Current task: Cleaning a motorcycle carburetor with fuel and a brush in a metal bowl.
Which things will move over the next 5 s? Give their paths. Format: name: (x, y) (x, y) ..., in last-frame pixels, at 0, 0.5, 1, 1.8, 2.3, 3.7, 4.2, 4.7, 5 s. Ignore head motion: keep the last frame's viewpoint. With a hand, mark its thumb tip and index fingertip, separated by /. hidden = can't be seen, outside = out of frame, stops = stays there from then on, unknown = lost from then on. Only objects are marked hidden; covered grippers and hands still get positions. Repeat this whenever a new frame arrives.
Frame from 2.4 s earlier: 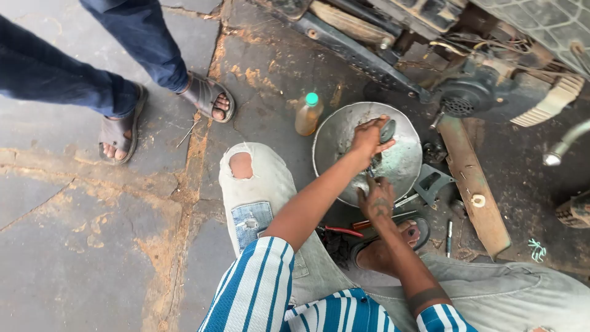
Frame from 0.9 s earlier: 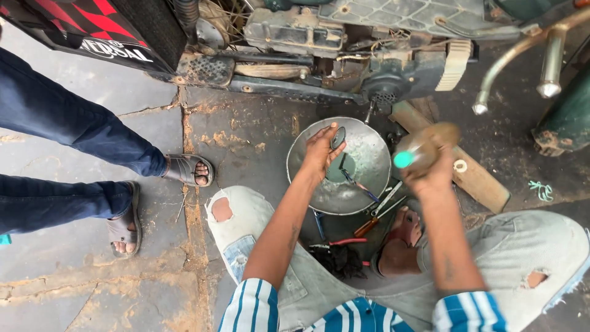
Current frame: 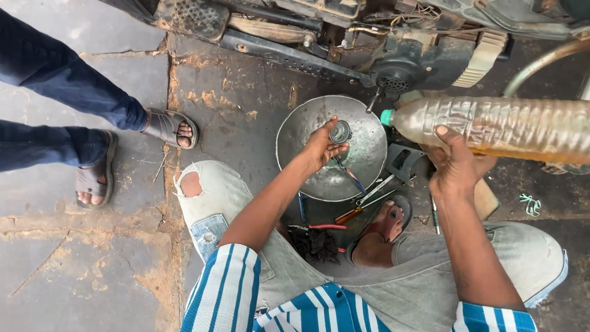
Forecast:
clear plastic fuel bottle with green cap: (493, 127) (461, 141) (461, 143) (463, 142) (471, 145) (483, 131) (478, 132) (473, 134) (470, 135)
small round metal carburetor float bowl: (340, 132) (346, 133) (350, 129) (349, 133) (352, 125) (353, 125) (377, 120) (358, 124) (358, 122)
left hand: (334, 117)/(342, 129) (339, 120)/(350, 127) (336, 118)/(354, 129) (343, 121)/(357, 117) (344, 117)/(352, 112) (343, 111)/(358, 126) (365, 108)/(378, 122) (349, 109)/(358, 119) (348, 108)/(364, 124)
right hand: (441, 129)/(473, 121) (406, 144)/(436, 125) (405, 145)/(429, 130) (412, 147)/(443, 126) (414, 145)/(447, 126) (437, 136)/(459, 123) unknown

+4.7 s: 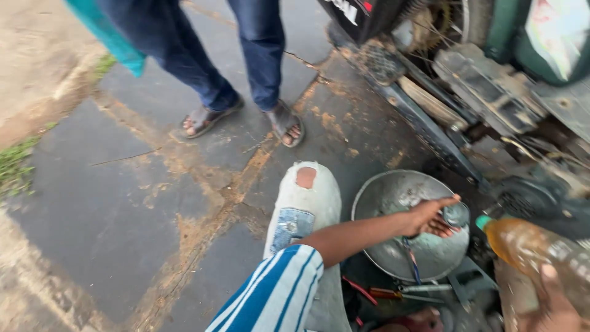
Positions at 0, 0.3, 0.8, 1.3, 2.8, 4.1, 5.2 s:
left hand: (457, 197)/(456, 210) (458, 195)/(463, 218) (456, 194)/(463, 218) (465, 200)/(463, 216) (464, 232)/(470, 214) (457, 235)/(465, 212) (460, 215)/(455, 206)

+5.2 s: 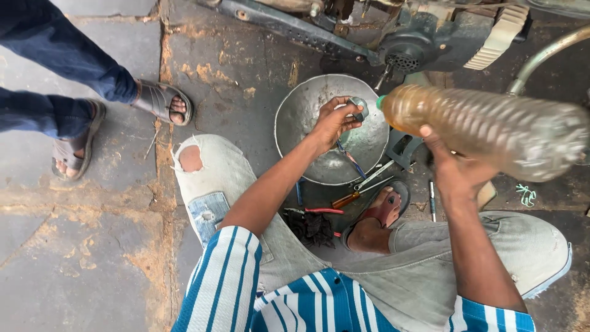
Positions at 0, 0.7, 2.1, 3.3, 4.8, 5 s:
clear plastic fuel bottle with green cap: (484, 127) (496, 122) (502, 120) (501, 119) (474, 122) (482, 105)
left hand: (359, 110)/(354, 101) (361, 112)/(367, 97) (369, 133)/(372, 94) (368, 136)/(372, 96) (372, 133)/(367, 98) (373, 132)/(366, 98)
right hand: (437, 130)/(506, 112) (445, 127)/(487, 106) (447, 125)/(489, 103) (444, 126)/(484, 104) (427, 127)/(455, 109) (441, 116)/(468, 100)

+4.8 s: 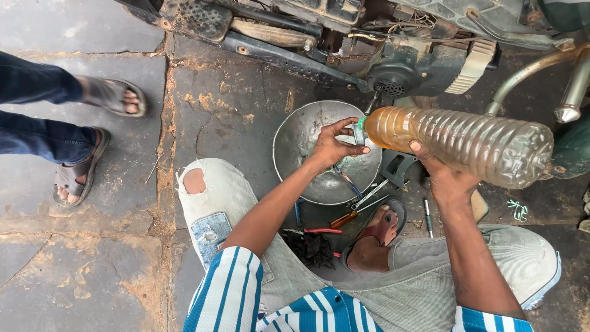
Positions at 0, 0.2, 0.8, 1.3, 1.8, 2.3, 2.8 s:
clear plastic fuel bottle with green cap: (458, 141) (465, 126) (502, 126) (467, 134) (460, 138) (479, 136) (485, 138)
left hand: (366, 152)/(360, 120) (366, 151)/(359, 120) (361, 144)/(351, 115) (357, 147)/(347, 114) (357, 150)/(353, 114) (356, 145)/(357, 113) (356, 147)/(357, 119)
right hand: (416, 147)/(441, 130) (427, 136)/(452, 122) (446, 132)/(489, 117) (426, 139)/(483, 122) (419, 143)/(462, 122) (436, 143)/(481, 121) (438, 145)/(478, 125)

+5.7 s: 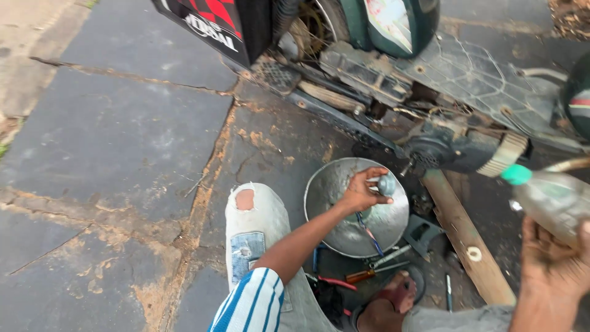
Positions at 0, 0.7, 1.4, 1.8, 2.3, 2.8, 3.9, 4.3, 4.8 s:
clear plastic fuel bottle with green cap: (558, 203) (519, 214) (517, 207) (524, 207) (528, 216) (508, 224) (495, 214) (573, 206) outside
small round metal carburetor float bowl: (385, 185) (393, 190) (397, 195) (398, 194) (395, 180) (389, 183) (390, 187) (388, 186) (376, 186)
left hand: (391, 202)/(387, 174) (389, 206)/(403, 177) (377, 196)/(408, 177) (390, 209)/(409, 174) (398, 188)/(395, 171) (385, 174)/(383, 181) (392, 179)/(382, 182) (388, 176)/(382, 184) (377, 176)/(371, 180)
right hand: (588, 227)/(580, 209) (473, 208)/(528, 204) (470, 206)/(515, 197) (472, 205)/(518, 198) (473, 210)/(524, 203) (457, 214)/(493, 203) (449, 210)/(479, 201) (584, 213)/(568, 204) outside

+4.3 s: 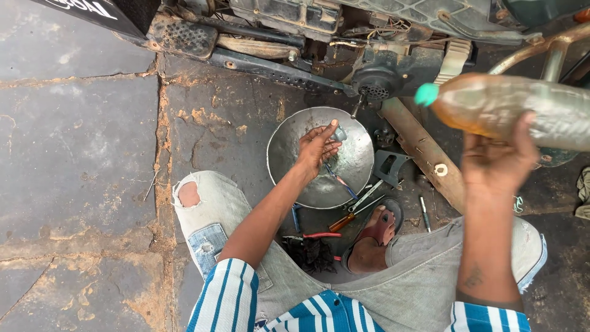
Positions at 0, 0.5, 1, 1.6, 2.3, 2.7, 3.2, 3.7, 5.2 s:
clear plastic fuel bottle with green cap: (512, 109) (554, 128) (518, 129) (503, 142) (449, 141) (458, 142) (472, 147) (460, 140) (446, 147)
small round metal carburetor float bowl: (338, 134) (327, 136) (332, 142) (336, 135) (342, 135) stops
left hand: (335, 123)/(332, 132) (325, 127)/(322, 131) (329, 128)/(322, 135) (333, 124)/(329, 131) (342, 126)/(334, 133) (340, 123)/(336, 133) (328, 117)/(343, 132) stops
right hand: (522, 115)/(508, 108) (573, 140)/(558, 108) (546, 136)/(535, 109) (480, 134)/(520, 139) (401, 142)/(448, 122) (407, 142)/(460, 122) (418, 144)/(474, 127) (412, 143)/(448, 126) (401, 149)/(434, 131)

